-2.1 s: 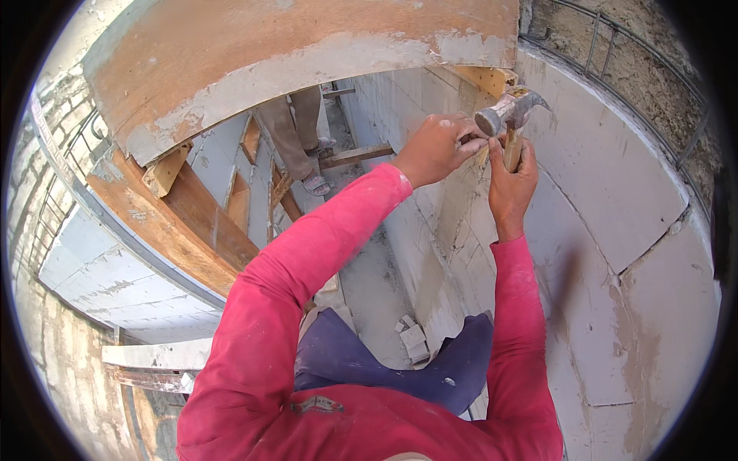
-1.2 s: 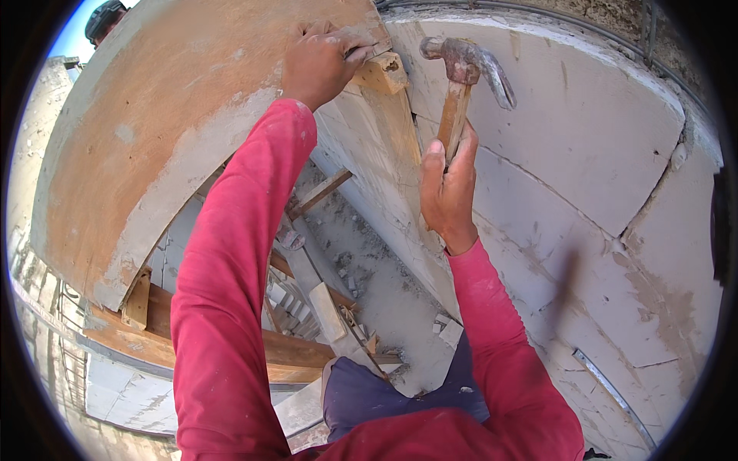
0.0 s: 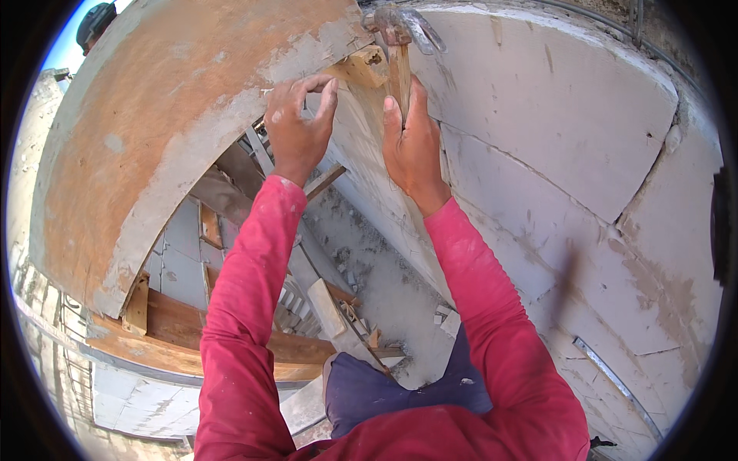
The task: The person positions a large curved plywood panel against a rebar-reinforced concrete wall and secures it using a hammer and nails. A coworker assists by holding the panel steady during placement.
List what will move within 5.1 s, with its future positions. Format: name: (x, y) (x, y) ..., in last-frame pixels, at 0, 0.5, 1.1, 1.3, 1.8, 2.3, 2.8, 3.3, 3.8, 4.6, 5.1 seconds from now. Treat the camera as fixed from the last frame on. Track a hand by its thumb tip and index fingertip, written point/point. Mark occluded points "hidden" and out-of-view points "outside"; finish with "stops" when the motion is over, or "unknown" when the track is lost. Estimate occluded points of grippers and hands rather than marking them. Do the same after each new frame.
claw hammer with wooden handle: (399, 69) (407, 83) (438, 76) (387, 81) (449, 103) (378, 80) (442, 122) (397, 85) (380, 82) (394, 103) (314, 217)
left hand: (336, 92)/(324, 82) (306, 54)/(296, 48) (312, 55)/(289, 51) (311, 56)/(293, 51) (313, 57)/(292, 52) (312, 55)/(294, 51) (313, 57)/(292, 52) (315, 58)/(294, 54) (316, 56)/(296, 53) (326, 74)/(312, 71) (248, 264)/(254, 220)
right hand: (390, 105)/(407, 73) (396, 121)/(412, 91) (399, 114)/(428, 86) (373, 112)/(386, 95) (394, 125)/(403, 100) (376, 109)/(386, 95) (384, 113)/(386, 108) (370, 111)/(373, 108) (362, 108)/(370, 110) (369, 126)/(374, 131) (278, 238)/(283, 231)

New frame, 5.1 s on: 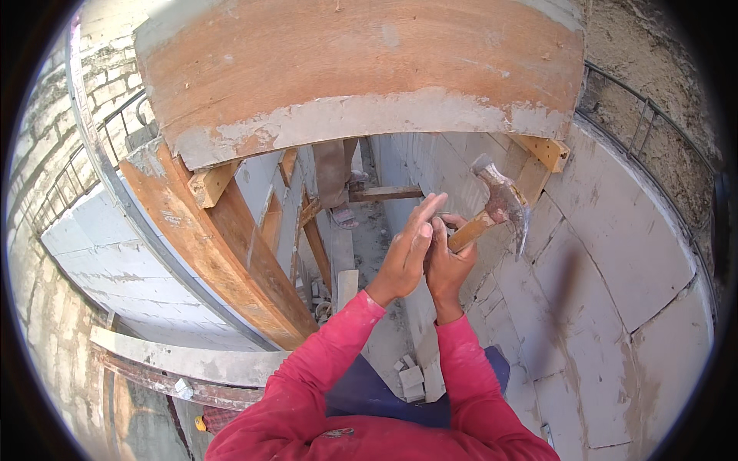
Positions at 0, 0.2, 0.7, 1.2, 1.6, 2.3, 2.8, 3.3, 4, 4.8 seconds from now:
claw hammer with wooden handle: (477, 226) (460, 215) (461, 127) (457, 121) (456, 196) (455, 189) (454, 203) (474, 265) (442, 193) (487, 289)
left hand: (426, 226)/(437, 196) (402, 223)/(412, 196) (400, 152)/(388, 136) (410, 132)/(411, 121) (409, 133)/(412, 124) (407, 135)/(408, 122) (366, 109)/(357, 98) stops
right hand: (438, 222)/(441, 219) (418, 207)/(422, 206) (423, 134)/(430, 132) (420, 132)/(428, 126) (430, 217)/(447, 193) (433, 213)/(451, 191) (428, 227)/(448, 205) (423, 235)/(443, 212) (429, 221)/(436, 212) (427, 224)/(432, 215)

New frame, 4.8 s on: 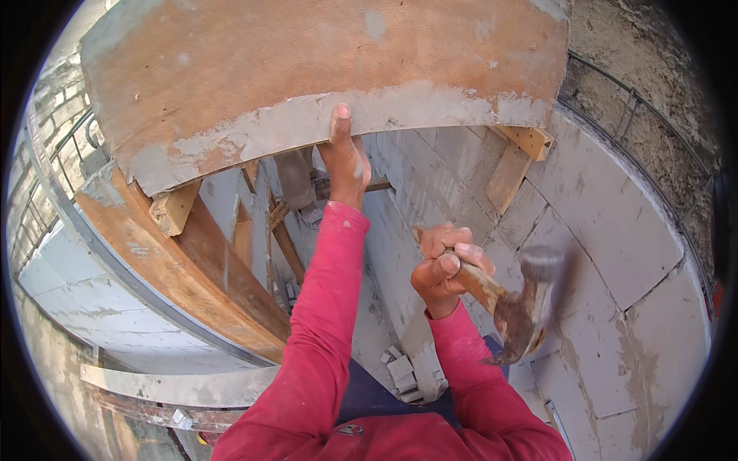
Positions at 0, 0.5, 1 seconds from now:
claw hammer with wooden handle: (490, 293) (445, 188) (408, 184)
right hand: (421, 231)/(424, 219) (418, 208)/(422, 203) (396, 215)/(402, 206)

